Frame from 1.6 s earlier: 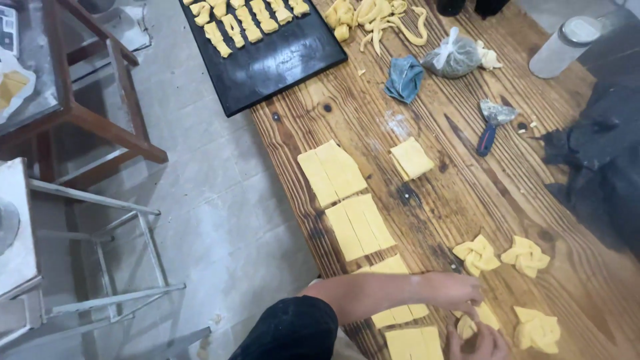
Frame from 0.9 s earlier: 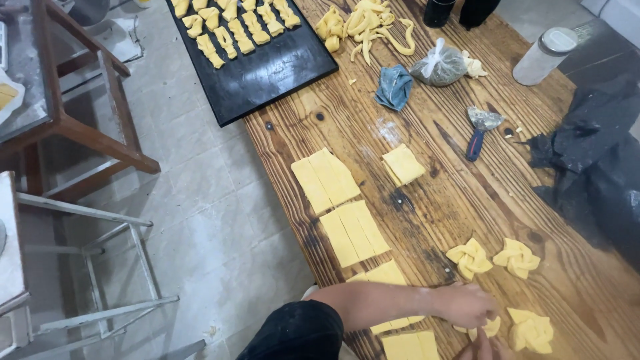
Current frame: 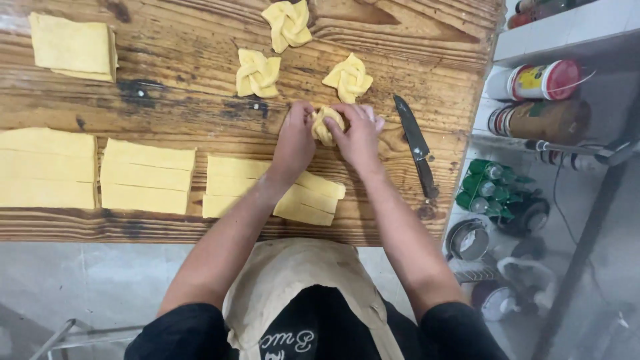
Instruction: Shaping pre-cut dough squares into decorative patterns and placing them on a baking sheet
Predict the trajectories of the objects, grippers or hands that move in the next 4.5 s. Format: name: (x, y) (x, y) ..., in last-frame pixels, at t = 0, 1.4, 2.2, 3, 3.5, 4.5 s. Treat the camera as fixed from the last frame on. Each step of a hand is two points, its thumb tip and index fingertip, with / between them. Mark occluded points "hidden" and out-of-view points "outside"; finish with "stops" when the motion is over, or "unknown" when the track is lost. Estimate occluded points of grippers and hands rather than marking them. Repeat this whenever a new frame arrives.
woven dough pinwheel: (327, 125) (330, 127) (328, 130) (326, 130) (327, 130) (238, 79)
left hand: (309, 123)/(312, 114) (328, 141)/(327, 124) (325, 132)/(323, 128) (324, 133)/(326, 126) (321, 157)/(330, 142) (63, 79)/(41, 61)
right hand: (325, 122)/(329, 111) (332, 144)/(334, 133) (328, 141)/(333, 138) (326, 152)/(329, 138) (337, 156)/(338, 133) (223, 121)/(258, 67)

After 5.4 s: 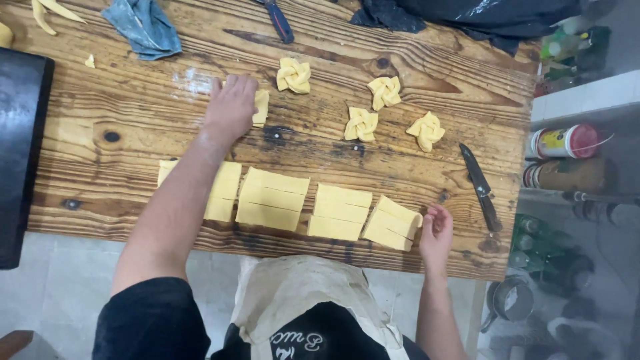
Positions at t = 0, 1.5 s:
yellow dough square: (252, 106) (290, 137)
yellow dough square: (257, 118) (246, 104)
dark kitchen knife: (480, 185) (449, 181)
left hand: (255, 112)/(254, 88) (284, 145)/(264, 129)
right hand: (427, 218)/(437, 206) (435, 197)/(444, 180)

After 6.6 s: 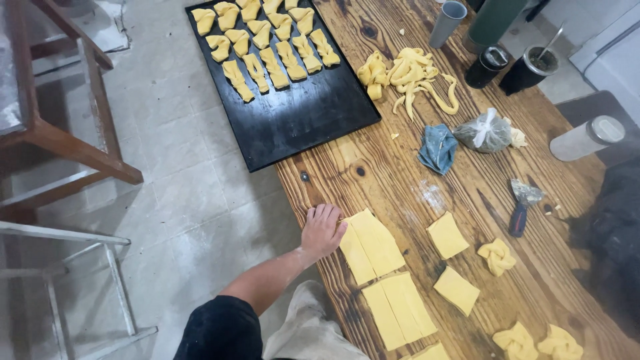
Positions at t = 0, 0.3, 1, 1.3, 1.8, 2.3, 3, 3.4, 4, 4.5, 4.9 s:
yellow dough square: (457, 290) (457, 290) (467, 287) (466, 291) (464, 283) (463, 284) (457, 282) (464, 284) (470, 288) (467, 290) (468, 296)
dark kitchen knife: hidden hidden (479, 313) (482, 315) (483, 315) (477, 320) outside outside (481, 347) (474, 321) (478, 344)
left hand: (346, 223)/(340, 219) (345, 220)/(348, 214) (456, 290)/(455, 270) (461, 293)/(456, 270) (460, 285)/(456, 265) (458, 300)/(457, 273) (475, 324)/(483, 294) (463, 320)/(473, 302) (462, 288)/(479, 281) (463, 290)/(472, 282) (469, 301)/(471, 293)

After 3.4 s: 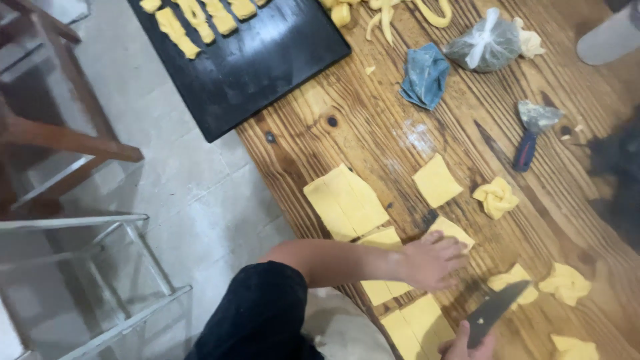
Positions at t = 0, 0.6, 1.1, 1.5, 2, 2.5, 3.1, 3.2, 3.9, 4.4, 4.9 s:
dark kitchen knife: (480, 322) (474, 300) (467, 274) (469, 299) (465, 284) (459, 292) (467, 284) (466, 281) (477, 301) (473, 275) outside
left hand: (450, 276)/(464, 254) (456, 237)/(475, 228) (458, 238)/(468, 228) (463, 250)/(466, 240) (448, 232)/(469, 214) (455, 237)/(470, 228) (442, 235)/(448, 219) (441, 237)/(450, 220) (457, 245)/(465, 223) (455, 237)/(465, 222) (456, 242)/(461, 234)
right hand: (465, 319)/(467, 322) (457, 317)/(481, 295) (457, 295)/(469, 267) (462, 328)/(472, 297) (455, 310)/(467, 283) (452, 324)/(460, 290) (455, 311)/(466, 283) (455, 308)/(465, 280) (465, 333)/(475, 303) (467, 304)/(472, 274) outside

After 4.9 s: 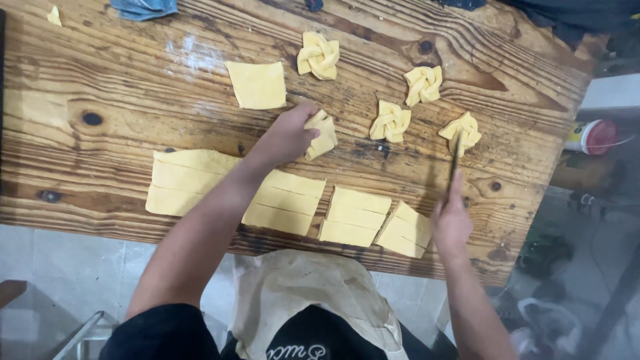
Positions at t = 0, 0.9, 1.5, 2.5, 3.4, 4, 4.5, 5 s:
dark kitchen knife: (453, 175) (472, 175) stops
left hand: (318, 131)/(318, 119) (301, 133)/(293, 129) (293, 140)/(291, 134) (309, 145)/(304, 134) (312, 150)/(313, 143) (314, 126)/(315, 116) (302, 149)/(305, 147) (319, 132)/(320, 118)
right hand: (439, 197)/(452, 169) (305, 151)/(306, 140) (299, 155)/(303, 147) (330, 144)/(321, 141) (317, 154)/(317, 148) (313, 154)/(319, 145) (314, 152)/(317, 142) (324, 155)/(324, 148)

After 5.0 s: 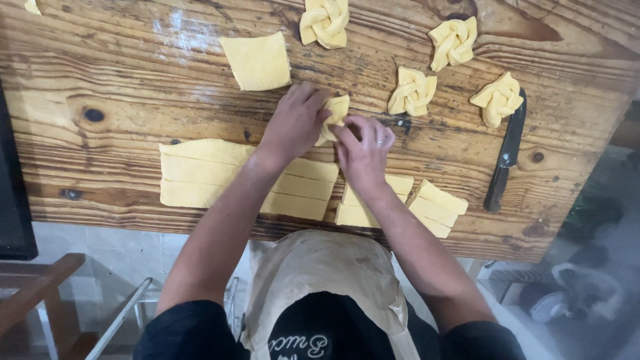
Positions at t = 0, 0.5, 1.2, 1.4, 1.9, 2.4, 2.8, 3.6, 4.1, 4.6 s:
yellow dough square: (333, 116) (340, 114) (337, 116) (338, 118) (342, 120) (349, 119) (350, 115) (347, 115) (348, 122) (349, 113)
left hand: (328, 113)/(328, 96) (339, 111)/(335, 103) (321, 127)/(324, 112) (321, 127)/(324, 117) (342, 119)/(330, 108) (344, 130)/(344, 120) (343, 123)/(338, 115) (337, 120)/(342, 118) (335, 124)/(331, 121) (337, 148)/(343, 133)
right hand: (335, 137)/(335, 130) (340, 132)/(344, 113) (332, 129)/(339, 119) (336, 133)/(342, 126) (337, 137)/(344, 124) (361, 132)/(355, 127) (351, 139)/(353, 132) (347, 130)/(349, 129) (349, 148)/(352, 130) (352, 138)/(347, 114)

